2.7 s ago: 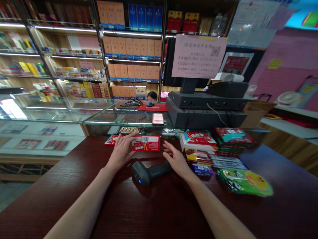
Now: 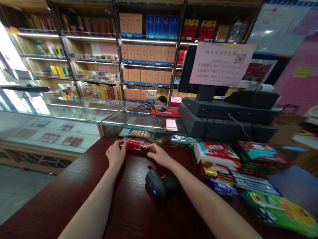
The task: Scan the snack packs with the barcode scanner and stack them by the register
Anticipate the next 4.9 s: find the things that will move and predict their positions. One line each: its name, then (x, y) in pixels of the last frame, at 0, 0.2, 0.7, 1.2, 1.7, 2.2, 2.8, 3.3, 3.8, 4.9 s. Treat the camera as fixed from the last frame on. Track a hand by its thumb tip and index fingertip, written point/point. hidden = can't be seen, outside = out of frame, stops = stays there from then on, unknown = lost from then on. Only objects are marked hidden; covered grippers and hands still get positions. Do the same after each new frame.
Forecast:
left hand: (125, 143)/(124, 142) (124, 144)/(122, 144) (118, 149)/(121, 144) (118, 151)/(118, 144) (118, 151)/(118, 145) (118, 149)/(116, 142) (130, 147)/(131, 139) (142, 150)/(146, 145) (154, 148)/(158, 146) (194, 159)/(204, 151)
right hand: (147, 154)/(146, 148) (144, 154)/(142, 146) (142, 154)/(138, 143) (142, 154)/(139, 143) (142, 155)/(139, 143) (145, 154)/(141, 142) (161, 153)/(154, 142) (188, 155)/(181, 142) (215, 157)/(210, 144) (217, 160)/(212, 148)

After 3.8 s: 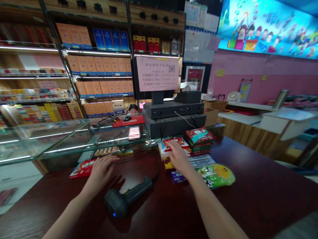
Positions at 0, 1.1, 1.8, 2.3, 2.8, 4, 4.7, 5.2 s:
red snack pack with blue edges: (175, 144) (172, 144) (169, 146) (166, 147) (142, 152) (132, 159) stops
left hand: (113, 165)/(118, 161) (155, 161)/(163, 149) (154, 161)/(158, 147) (155, 160)/(159, 151) (129, 160)/(133, 152) (114, 169)/(116, 163) stops
right hand: (170, 153)/(165, 143) (172, 154)/(168, 145) (177, 152)/(178, 142) (173, 152)/(173, 143) (157, 162)/(153, 148) (145, 171)/(146, 155) stops

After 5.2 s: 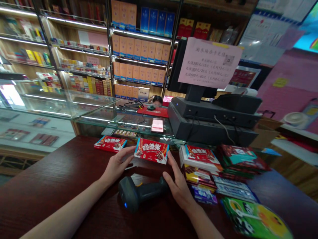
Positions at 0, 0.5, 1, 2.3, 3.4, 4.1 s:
red snack pack with blue edges: (152, 150) (153, 151) (153, 150) (151, 152) (146, 148) (144, 151)
left hand: (133, 157)/(135, 148) (134, 157)/(137, 148) (133, 157)/(136, 148) (131, 155)/(135, 150) (133, 156)/(133, 139) (131, 155)/(133, 140)
right hand: (166, 172)/(169, 153) (166, 172)/(169, 153) (167, 172)/(170, 153) (168, 169)/(171, 152) (162, 174)/(162, 156) (161, 175)/(160, 156)

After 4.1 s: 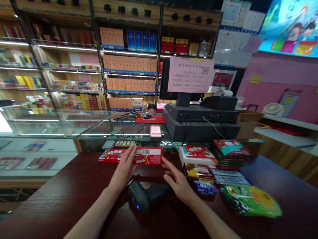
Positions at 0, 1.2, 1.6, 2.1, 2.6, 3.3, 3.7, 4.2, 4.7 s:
black handheld barcode scanner: (150, 195) (148, 195) (150, 192) (157, 175) (158, 174) (157, 175) (153, 190) (152, 198) (152, 197)
red snack pack with blue edges: (147, 156) (134, 150) (134, 150) (135, 151) (135, 151) (135, 151) (135, 150) (135, 151) (145, 157)
left hand: (136, 162)/(137, 147) (125, 158)/(123, 145) (125, 159)/(122, 146) (124, 159)/(122, 146) (126, 159)/(123, 145) (125, 160)/(124, 145) (125, 159)/(123, 145) (126, 159)/(124, 145) (133, 163)/(133, 149)
right hand: (165, 175)/(162, 158) (157, 202)/(146, 183) (157, 200)/(148, 179) (161, 183)/(158, 162) (162, 182)/(160, 161) (162, 184)/(158, 162) (159, 200)/(150, 177) (162, 205)/(148, 179) (166, 173)/(164, 158)

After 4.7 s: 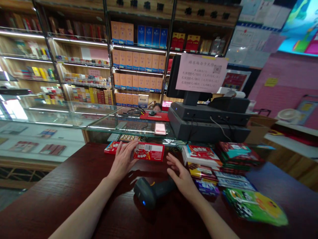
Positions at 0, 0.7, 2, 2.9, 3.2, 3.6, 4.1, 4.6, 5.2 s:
red snack pack with blue edges: (149, 152) (154, 158) (156, 154) (131, 146) (124, 146) (121, 146) stops
left hand: (137, 157)/(138, 143) (141, 161)/(146, 146) (141, 156)/(140, 144) (115, 144)/(116, 144) (107, 144)/(109, 145) (104, 146)/(105, 147) (102, 153)/(103, 147) stops
right hand: (168, 169)/(168, 154) (167, 167)/(169, 152) (169, 167)/(170, 151) (142, 158)/(142, 147) (134, 156)/(135, 148) (129, 158)/(129, 147) (129, 160)/(128, 145) stops

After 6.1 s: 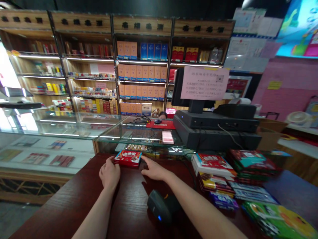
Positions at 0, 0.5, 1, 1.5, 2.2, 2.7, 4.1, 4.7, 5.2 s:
red snack pack with blue edges: (213, 162) (213, 162) (213, 162) (214, 162) (209, 162) (205, 163) (174, 160) (167, 163) (166, 164)
left hand: (115, 164)/(113, 158) (122, 159)/(121, 153) (136, 160)/(137, 155) (142, 164)/(144, 157) (165, 162)/(164, 156) (194, 165)/(189, 158) (165, 166)/(161, 153) (154, 172)/(152, 156) (151, 174)/(151, 158)
right hand: (142, 173)/(139, 155) (158, 170)/(155, 154) (187, 171)/(182, 154) (208, 171)/(208, 157) (205, 174)/(203, 160) (202, 176)/(198, 160) (191, 180)/(189, 158) (185, 183)/(182, 162) (185, 181)/(183, 162)

